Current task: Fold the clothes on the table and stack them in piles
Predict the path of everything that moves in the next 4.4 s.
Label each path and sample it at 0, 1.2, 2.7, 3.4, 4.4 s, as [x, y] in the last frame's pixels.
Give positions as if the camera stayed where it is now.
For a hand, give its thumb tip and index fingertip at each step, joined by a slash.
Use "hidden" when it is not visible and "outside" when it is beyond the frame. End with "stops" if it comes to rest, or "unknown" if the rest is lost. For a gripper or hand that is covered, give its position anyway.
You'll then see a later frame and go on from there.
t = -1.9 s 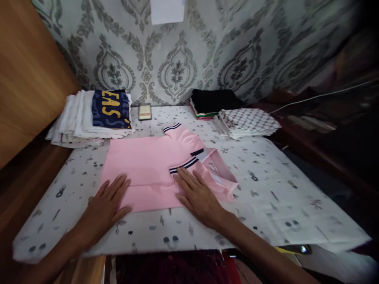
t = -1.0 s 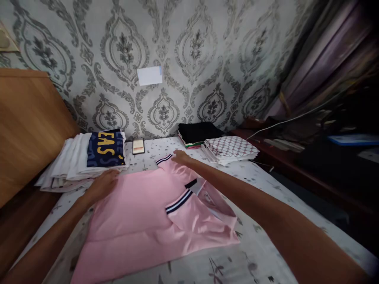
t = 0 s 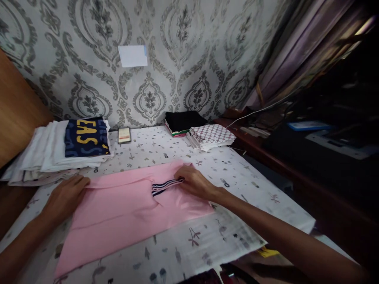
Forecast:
pink polo shirt: [142, 209] [143, 203] [138, 199] [151, 212] [146, 205]
left hand: [86, 184]/[89, 187] [84, 190]/[83, 192] [175, 186]/[176, 183] [163, 184]/[166, 188] [132, 180]/[135, 175]
right hand: [182, 181]/[177, 183] [180, 179]/[172, 180] [195, 180]/[190, 172] [190, 164]/[187, 166] [160, 204]/[154, 193]

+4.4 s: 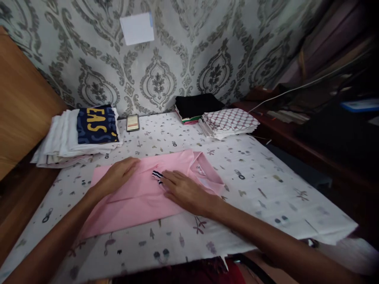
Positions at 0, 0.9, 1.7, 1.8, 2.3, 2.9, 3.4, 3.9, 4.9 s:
pink polo shirt: [151, 192] [152, 188] [167, 185] [170, 184] [173, 184] [172, 184] [173, 177] [176, 171] [172, 183]
left hand: [138, 167]/[142, 162] [95, 171]/[94, 170] [128, 155]/[132, 145] [145, 156]/[148, 150] [153, 157]/[155, 153] [160, 158]/[159, 160] [151, 169]/[155, 167] [145, 171]/[145, 159] [123, 239]/[141, 222]
right hand: [165, 192]/[159, 181] [84, 236]/[84, 230] [141, 208]/[146, 206] [153, 209]/[156, 207] [163, 213]/[158, 203] [161, 217]/[155, 201] [170, 192]/[165, 188] [149, 180]/[153, 163] [131, 189]/[138, 173]

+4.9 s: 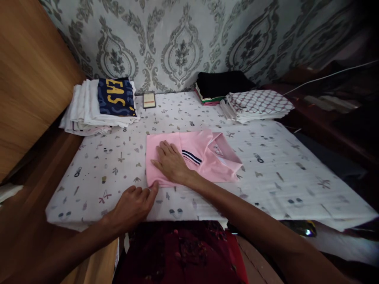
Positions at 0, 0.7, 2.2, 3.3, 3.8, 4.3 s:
pink polo shirt: [191, 158] [191, 158] [192, 156] [190, 160] [209, 155] [218, 160]
left hand: [144, 197]/[159, 187] [136, 198]/[151, 187] [152, 133]/[150, 135] [162, 147]/[155, 150] [227, 133]/[217, 138] [228, 143]/[231, 135]
right hand: [151, 160]/[156, 147] [151, 160]/[156, 148] [159, 156]/[164, 140] [187, 127]/[176, 124] [224, 125]/[196, 124] [248, 119]/[218, 120]

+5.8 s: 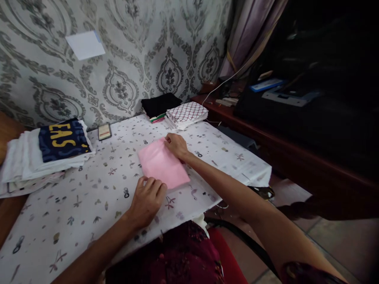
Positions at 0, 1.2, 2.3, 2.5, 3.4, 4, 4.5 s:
pink polo shirt: [162, 164] [166, 165] [167, 164] [173, 158] [187, 112] stops
left hand: [161, 188]/[164, 189] [171, 183]/[171, 165] [151, 165]/[150, 162] [157, 154]/[153, 150] [176, 113]/[172, 111] [165, 131]/[160, 127] [64, 146]/[63, 142]
right hand: [168, 142]/[166, 142] [169, 142]/[168, 142] [178, 142]/[181, 140] [188, 134]/[187, 133] [204, 103]/[201, 100] unknown

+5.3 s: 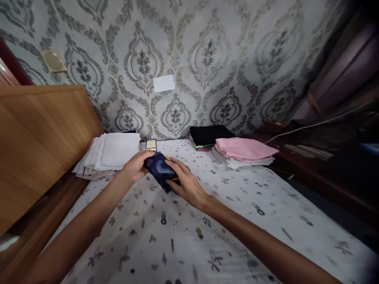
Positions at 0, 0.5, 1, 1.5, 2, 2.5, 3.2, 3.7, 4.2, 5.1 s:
navy shirt with yellow print: [160, 170] [167, 198] [199, 229] [179, 218] [180, 224] [175, 220] [177, 215] [178, 218] [177, 218] [174, 224]
left hand: [156, 153]/[157, 155] [164, 201]/[167, 193] [106, 237]/[113, 226] [121, 186]/[125, 181] [127, 190]/[127, 190] [128, 172]/[131, 171] [117, 253]/[128, 246] [149, 194]/[153, 188] [146, 194]/[149, 182] [123, 260]/[134, 251]
right hand: [170, 180]/[163, 159] [185, 207]/[165, 191] [311, 199]/[341, 247] [218, 183]/[218, 175] [201, 177]/[197, 176] [191, 151]/[187, 144] [233, 214]/[243, 221] [234, 224]/[237, 214] [242, 238]/[247, 219] outside

